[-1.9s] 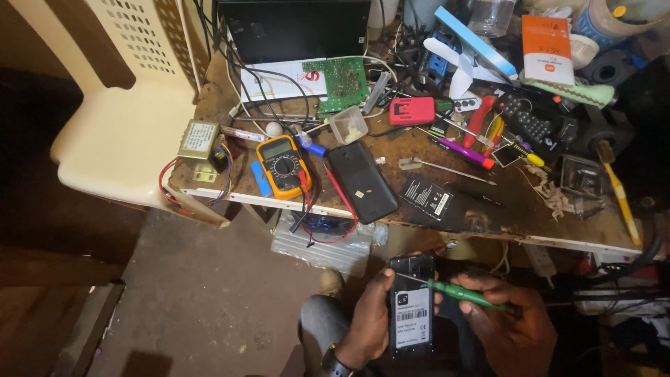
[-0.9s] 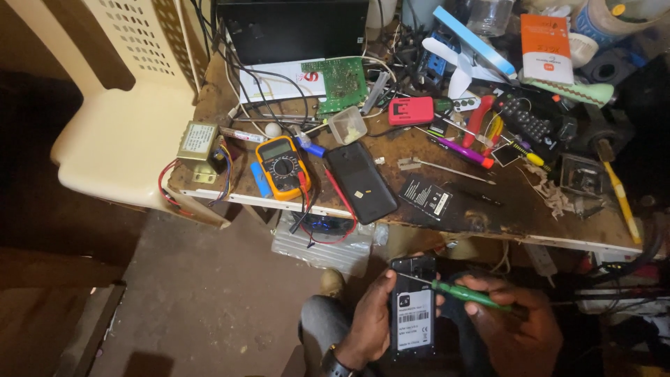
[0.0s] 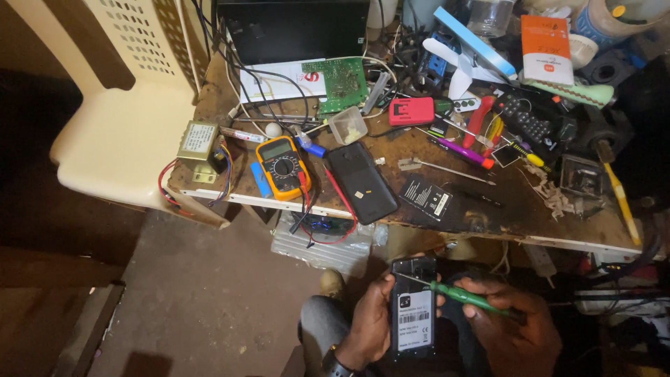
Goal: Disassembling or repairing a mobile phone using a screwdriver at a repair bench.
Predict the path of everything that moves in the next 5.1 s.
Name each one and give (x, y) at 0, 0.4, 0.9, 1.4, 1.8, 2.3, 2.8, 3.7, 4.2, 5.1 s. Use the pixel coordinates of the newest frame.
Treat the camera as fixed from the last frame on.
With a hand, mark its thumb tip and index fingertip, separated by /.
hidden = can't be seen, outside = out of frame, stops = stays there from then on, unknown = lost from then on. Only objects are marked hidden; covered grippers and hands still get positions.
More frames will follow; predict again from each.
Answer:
left hand: (392, 277)/(422, 259) (391, 274)/(422, 259) (394, 273)/(422, 259) (395, 279)/(421, 259) (394, 276)/(422, 259) (394, 272)/(422, 258) (396, 280)/(422, 261) (398, 270)/(428, 270) stops
right hand: (466, 310)/(491, 304) (466, 311)/(490, 305) (468, 316)/(493, 308) (469, 316)/(491, 310) (468, 321)/(488, 312) (472, 323)/(489, 313) (471, 321)/(492, 314) stops

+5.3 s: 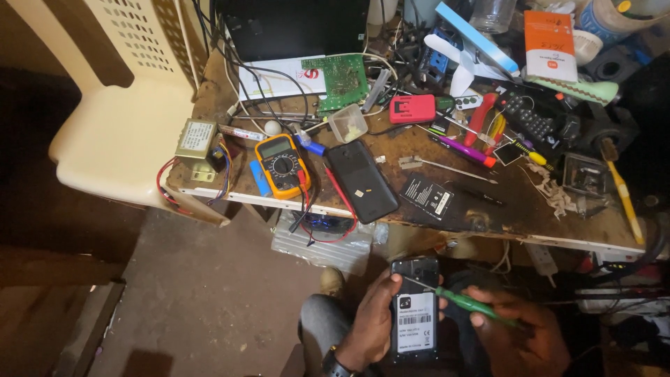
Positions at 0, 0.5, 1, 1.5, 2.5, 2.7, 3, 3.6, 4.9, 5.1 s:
left hand: (399, 275)/(427, 272) (398, 286)/(423, 267) (399, 285)/(415, 249) (399, 284)/(416, 251) (400, 286)/(417, 252) (400, 285)/(417, 252) (400, 286)/(417, 252) (401, 283)/(416, 251) (414, 290)/(422, 256) (416, 287)/(420, 254)
right hand: (474, 317)/(496, 312) (478, 318)/(501, 313) (474, 326)/(490, 321) (474, 329)/(484, 324) (474, 328)/(489, 323) (474, 327)/(488, 322) (474, 327)/(488, 326) (476, 337)/(481, 331) (459, 318)/(471, 305) (456, 320)/(466, 304)

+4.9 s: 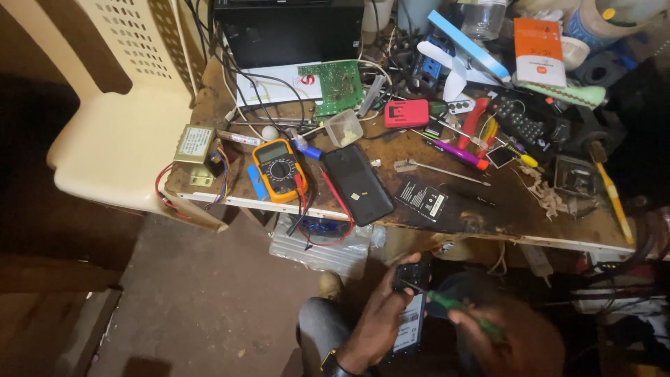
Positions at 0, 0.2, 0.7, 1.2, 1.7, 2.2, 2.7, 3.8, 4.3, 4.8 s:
black smartphone with white label: (409, 308) (409, 307) (412, 309) (413, 311) (409, 309) (407, 311) (401, 305) (383, 290) (385, 293) (394, 305)
green-handled screwdriver: (448, 304) (449, 302) (447, 300) (446, 300) (440, 300) (440, 297) (444, 271) (460, 177) stops
small dark memory card: hidden (365, 193) (365, 193) (365, 193) (365, 193) (365, 193) (365, 193) hidden hidden (412, 295)
left hand: (411, 290)/(418, 257) (413, 288)/(417, 255) (416, 289)/(418, 256) (417, 290)/(419, 258) (414, 289)/(418, 256) (412, 288)/(414, 255) (398, 277)/(396, 252) (351, 260)/(391, 252) (346, 260)/(395, 252) (354, 268)/(408, 265)
right hand: (456, 318)/(467, 304) (453, 320)/(462, 304) (446, 312)/(457, 305) (446, 311)/(460, 304) (437, 317)/(445, 306) (434, 310)/(450, 300) (452, 280)/(449, 279) (370, 195)/(373, 193) (402, 256)/(405, 254) (417, 310)/(412, 299)

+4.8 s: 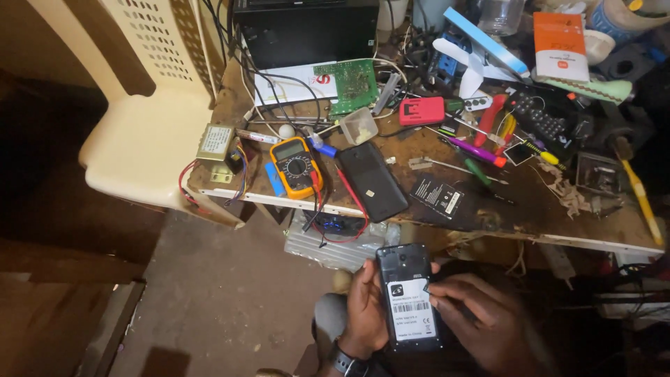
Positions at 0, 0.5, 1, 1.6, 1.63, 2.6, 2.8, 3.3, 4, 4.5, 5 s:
black smartphone with white label: (409, 297) (404, 293) (405, 293) (409, 293) (409, 293) (409, 293) (407, 292) (401, 287) (399, 286) (399, 286) (400, 292)
small pale SIM card: (370, 193) (370, 193) (370, 193) (370, 193) (370, 193) (370, 193) (370, 193) (370, 193) hidden hidden (435, 269)
small dark memory card: (427, 287) (394, 278) (396, 277) (397, 276) (397, 276) (398, 272) hidden hidden hidden hidden hidden
left hand: (369, 261)/(423, 258) (376, 261)/(406, 255) (386, 264)/(409, 249) (386, 263)/(411, 253) (385, 263)/(410, 253) (382, 260)/(415, 254) (383, 259)/(414, 256) (369, 252)/(413, 254) (365, 253)/(415, 254) (366, 252)/(415, 254) (361, 254)/(421, 256)
right hand: (433, 302)/(428, 292) (403, 286)/(399, 283) (406, 284)/(401, 279) (402, 283)/(404, 277) (403, 283)/(403, 277) (404, 276)/(404, 270) (403, 275)/(403, 269) (385, 210)/(383, 208) (386, 191)/(386, 193) (381, 188)/(385, 187) (434, 273)/(442, 270)

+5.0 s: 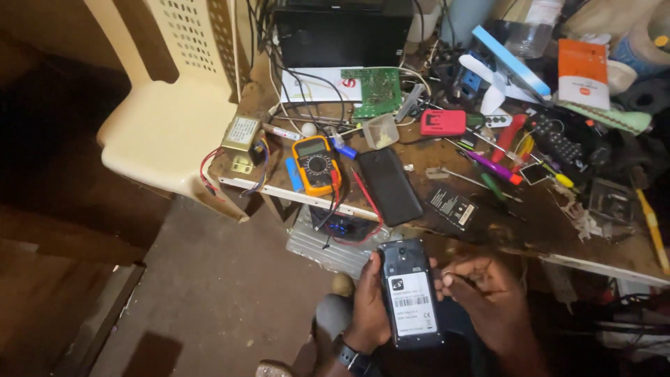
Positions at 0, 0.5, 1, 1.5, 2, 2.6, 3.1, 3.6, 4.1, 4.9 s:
small pale SIM card: (446, 274) (436, 280) (433, 281) (419, 272) (420, 274) (419, 274) (424, 277) (422, 275) (420, 274) hidden
left hand: (373, 254)/(432, 261) (372, 254)/(427, 258) (373, 254)/(420, 253) (378, 257)/(428, 260) (381, 260)/(430, 263) (384, 263)/(417, 257) (389, 266)/(417, 262) (388, 266)/(416, 262) (385, 262)/(418, 263) (388, 262)/(423, 257)
right hand: (444, 279)/(453, 276) (440, 286)/(433, 273) (438, 285)/(434, 280) (427, 282)/(421, 279) (429, 283)/(423, 278) (431, 283)/(423, 277) (429, 282)/(432, 276) (426, 278)/(429, 279) (429, 287)/(420, 280) (426, 283)/(420, 276)

